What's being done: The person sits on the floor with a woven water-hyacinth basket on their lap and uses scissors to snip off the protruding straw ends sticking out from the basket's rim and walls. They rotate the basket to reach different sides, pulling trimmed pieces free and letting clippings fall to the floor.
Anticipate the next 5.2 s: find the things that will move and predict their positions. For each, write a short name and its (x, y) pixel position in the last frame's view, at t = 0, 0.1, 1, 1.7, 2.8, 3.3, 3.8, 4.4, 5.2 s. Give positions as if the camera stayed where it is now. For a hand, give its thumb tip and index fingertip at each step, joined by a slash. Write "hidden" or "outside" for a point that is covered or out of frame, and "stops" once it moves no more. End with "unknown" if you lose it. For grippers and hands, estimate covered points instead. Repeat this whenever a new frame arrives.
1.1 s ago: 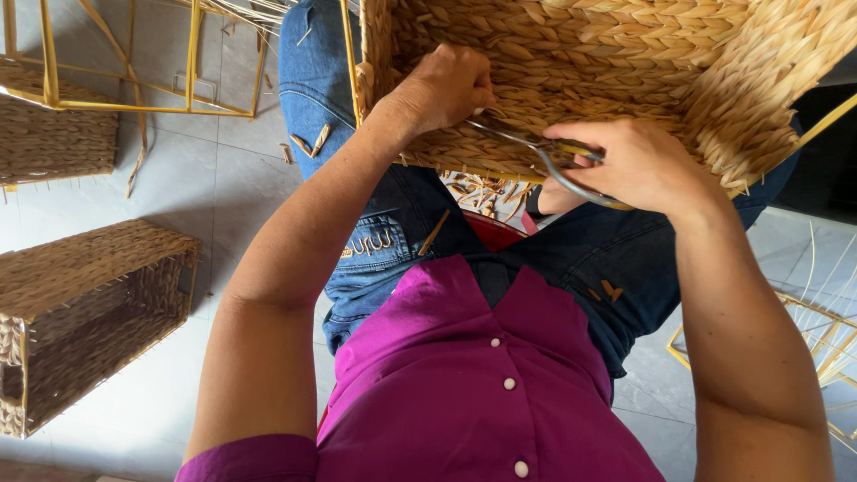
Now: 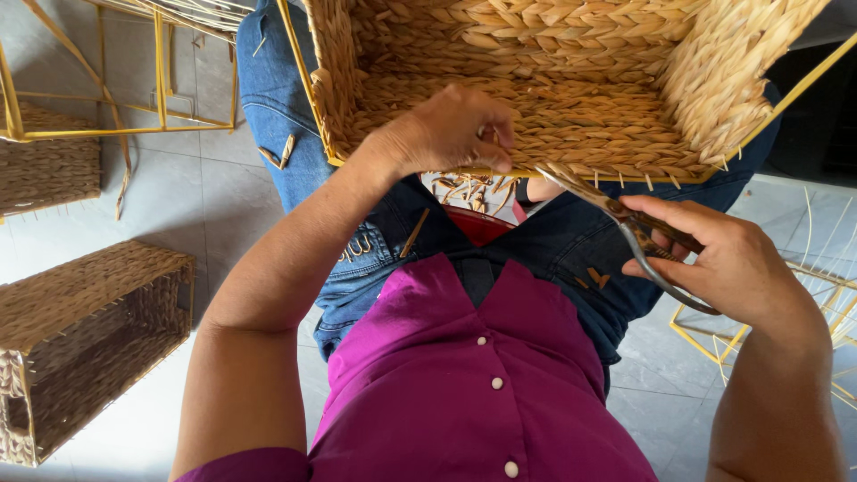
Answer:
metal scissors: (623, 221) (619, 220) (706, 216) (701, 206) (679, 210) (675, 205) (726, 214) (639, 159) (614, 144)
woven water-hyacinth basket with yellow frame: (536, 78) (537, 80) (523, 79) (523, 84) (520, 85) (521, 87) (522, 80) stops
left hand: (504, 161)/(499, 146) (515, 165)/(510, 149) (601, 133)/(603, 123) (598, 126)/(598, 128) (595, 140)/(586, 137) (594, 138)/(592, 131) (577, 138)/(571, 136) (544, 88)/(534, 82) (560, 72)/(556, 63)
right hand: (630, 270)/(629, 200) (626, 270)/(625, 200) (689, 272)/(720, 197) (702, 247)/(702, 186) (697, 247)/(687, 202) (686, 232)/(677, 189) (725, 247)/(725, 190) (631, 207)/(652, 149) (617, 172)/(623, 133)

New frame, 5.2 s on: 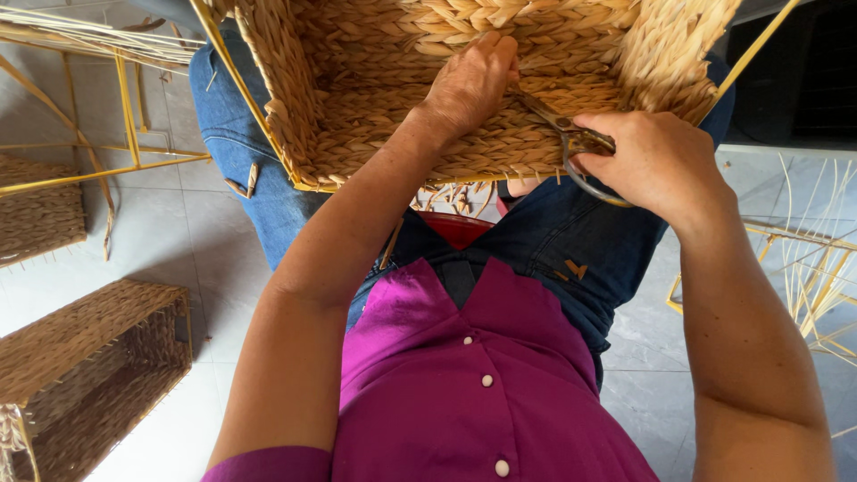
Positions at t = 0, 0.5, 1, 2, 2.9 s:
left hand: (514, 70)/(508, 62) (496, 81)/(498, 75) (493, 82)/(490, 81) (499, 103)/(493, 98) (494, 84)/(489, 82)
right hand: (576, 162)/(579, 123) (583, 175)/(597, 119) (575, 161)/(573, 127) stops

